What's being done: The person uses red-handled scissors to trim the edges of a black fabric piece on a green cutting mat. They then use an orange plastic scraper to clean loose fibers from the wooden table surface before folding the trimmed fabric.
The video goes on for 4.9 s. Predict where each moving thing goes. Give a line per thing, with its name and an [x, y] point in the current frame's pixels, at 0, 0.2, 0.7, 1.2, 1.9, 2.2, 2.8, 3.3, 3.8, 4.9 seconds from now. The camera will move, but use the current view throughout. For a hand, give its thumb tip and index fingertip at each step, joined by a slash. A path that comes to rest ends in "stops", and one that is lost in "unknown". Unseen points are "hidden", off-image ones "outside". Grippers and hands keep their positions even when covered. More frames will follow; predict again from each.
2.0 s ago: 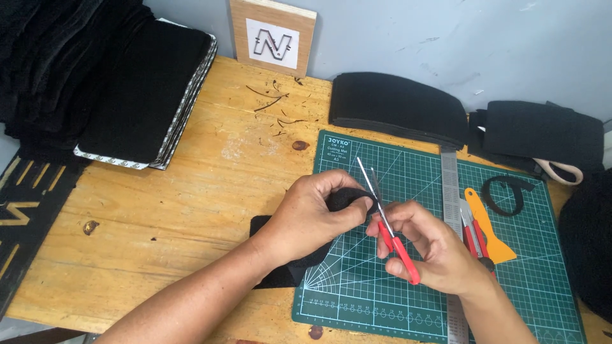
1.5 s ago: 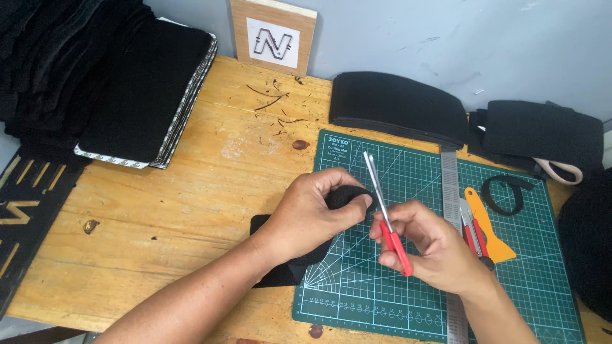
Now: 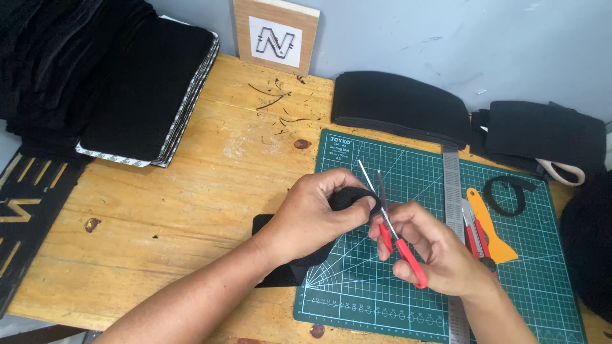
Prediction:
red-handled scissors: [388, 225] [388, 225] [388, 222] [416, 201] [412, 206] [421, 198] [442, 190] [421, 194] stops
black fabric piece with rounded corners: [308, 244] [308, 244] [308, 245] [320, 228] [331, 228] [334, 226] [345, 220] [351, 217] stops
left hand: [369, 201]/[370, 204] [369, 202]/[369, 206] [369, 201]/[369, 205] [360, 174]/[361, 167] [357, 171]/[350, 164] [356, 170]/[360, 157] [337, 152]/[332, 148] [339, 155]/[341, 139] [335, 150]/[332, 145] [340, 157]/[339, 147]
right hand: [395, 270]/[387, 232] [393, 270]/[389, 232] [387, 266]/[390, 228] [407, 237]/[412, 201] [402, 247]/[408, 203] [406, 237]/[398, 189] [424, 220]/[420, 180] [407, 229]/[397, 182] [407, 229]/[396, 182] [416, 227]/[399, 179]

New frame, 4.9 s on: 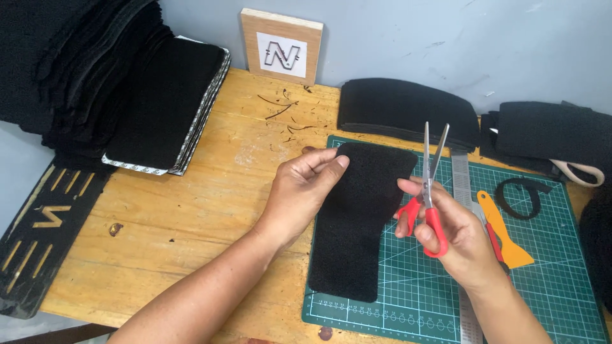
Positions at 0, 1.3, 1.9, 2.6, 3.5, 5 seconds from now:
red-handled scissors: [427, 197] [410, 213] [398, 229] [393, 236] [391, 236] [410, 220]
black fabric piece with rounded corners: [357, 220] [310, 233] [301, 238] [301, 242] [300, 241] [302, 236]
left hand: [343, 162]/[343, 153] [365, 183]/[359, 191] [372, 213]/[377, 221] [373, 225]/[379, 231] [373, 225]/[376, 236] [376, 208]/[369, 218]
right hand: [418, 229]/[402, 183] [404, 253]/[387, 203] [405, 277]/[399, 234] [406, 286]/[393, 241] [398, 285]/[391, 239] [417, 266]/[408, 222]

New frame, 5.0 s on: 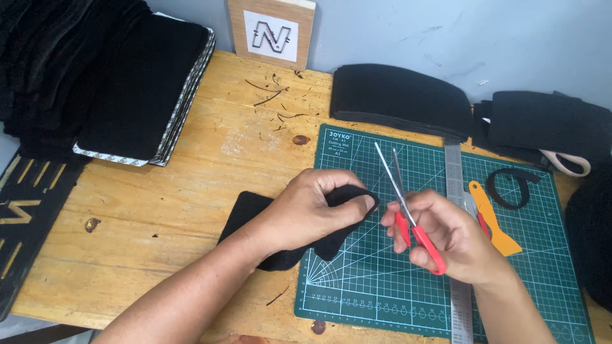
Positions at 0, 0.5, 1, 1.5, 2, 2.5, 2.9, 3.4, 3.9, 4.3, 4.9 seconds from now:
red-handled scissors: [406, 212] [401, 224] [395, 231] [393, 230] [401, 211] [414, 197] [418, 210] [421, 215] [415, 215] [427, 226] [427, 226]
black fabric piece with rounded corners: [295, 230] [297, 231] [296, 234] [295, 234] [299, 232] [326, 223] [329, 221] [330, 223] [336, 227] [350, 229] [383, 228]
left hand: [371, 200]/[365, 211] [371, 206]/[376, 212] [372, 215]/[375, 221] [371, 217]/[374, 224] [373, 204]/[372, 213] [356, 167]/[354, 166] [344, 152]/[332, 152] [334, 145]/[330, 148] [329, 151]/[329, 158] [335, 166]/[342, 156] [359, 199]/[367, 186]
right hand: [413, 260]/[403, 214] [412, 276]/[395, 228] [407, 283]/[391, 233] [404, 283]/[392, 233] [400, 256]/[394, 215] [399, 217]/[413, 196] [398, 230]/[426, 237] [407, 237]/[424, 236] [407, 241]/[418, 239] [394, 221]/[395, 187] [437, 183]/[439, 178]

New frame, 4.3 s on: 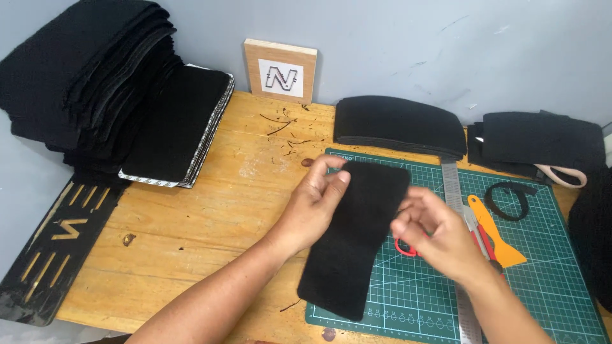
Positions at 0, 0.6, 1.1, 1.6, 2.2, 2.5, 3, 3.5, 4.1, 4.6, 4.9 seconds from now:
black fabric piece with rounded corners: [354, 237] [380, 236] [422, 191] [422, 185] [438, 177] [437, 173] [420, 168] [417, 176] [395, 198] [385, 194] [316, 156]
left hand: [338, 180]/[344, 172] [361, 210]/[368, 199] [370, 216]/[375, 211] [363, 202]/[367, 201] [361, 205]/[362, 199] [360, 198]/[364, 194] [339, 171]/[343, 167] [351, 185]/[348, 180] [356, 188]/[363, 181] [326, 216]/[327, 212] [244, 191]/[236, 202]
right hand: [395, 230]/[394, 199] [431, 193]/[433, 189] [484, 168]/[497, 172] [482, 167]/[503, 173] [500, 165]/[521, 170] [500, 164]/[520, 170] [478, 172]/[497, 167] [477, 170]/[499, 169] [441, 182]/[449, 190] [438, 169]/[440, 168] [360, 132]/[366, 136]

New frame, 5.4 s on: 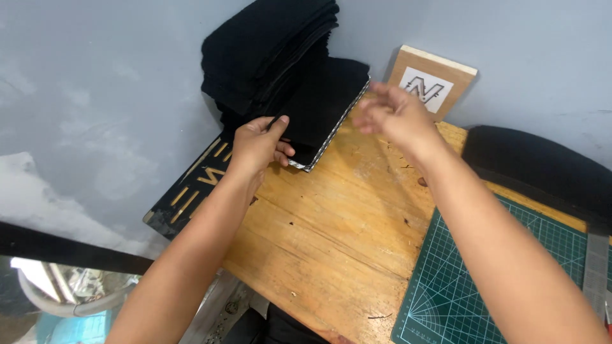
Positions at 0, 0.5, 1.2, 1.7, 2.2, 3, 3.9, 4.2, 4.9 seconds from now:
black fabric sheet with square corners: [543, 167] [543, 167] [543, 167] [543, 167] [564, 176] [576, 160] outside outside outside
left hand: [285, 117]/[283, 123] [307, 156]/[302, 165] [568, 185]/[547, 202] [482, 177]/[480, 156] [480, 173]/[475, 155] [482, 168]/[481, 159] [485, 181]/[480, 175] [518, 261]/[510, 251] outside
right hand: [366, 108]/[376, 87] [442, 211]/[439, 197] [446, 276]/[417, 259] [556, 204]/[563, 180] [536, 192]/[541, 181] [585, 171]/[584, 167] outside outside outside

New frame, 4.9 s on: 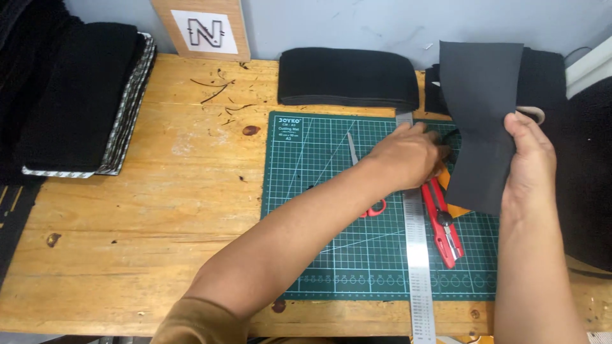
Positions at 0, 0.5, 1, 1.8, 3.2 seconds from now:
black fabric sheet with square corners: [481, 124] [485, 122] [486, 123] [491, 121] [450, 137]
orange plastic scraper: [449, 189] [451, 186] [445, 164] [454, 144] [256, 174]
red utility knife: [441, 218] [460, 211] [456, 218] [454, 226] [454, 226]
left hand: [437, 169]/[435, 164] [432, 161]/[433, 151] [437, 173]/[426, 157] [430, 155]/[434, 159] [225, 141]/[229, 157]
right hand: [508, 121]/[511, 114] [513, 116]/[517, 112] [514, 117]/[520, 114] [521, 115]/[530, 108] [485, 125]/[490, 118]

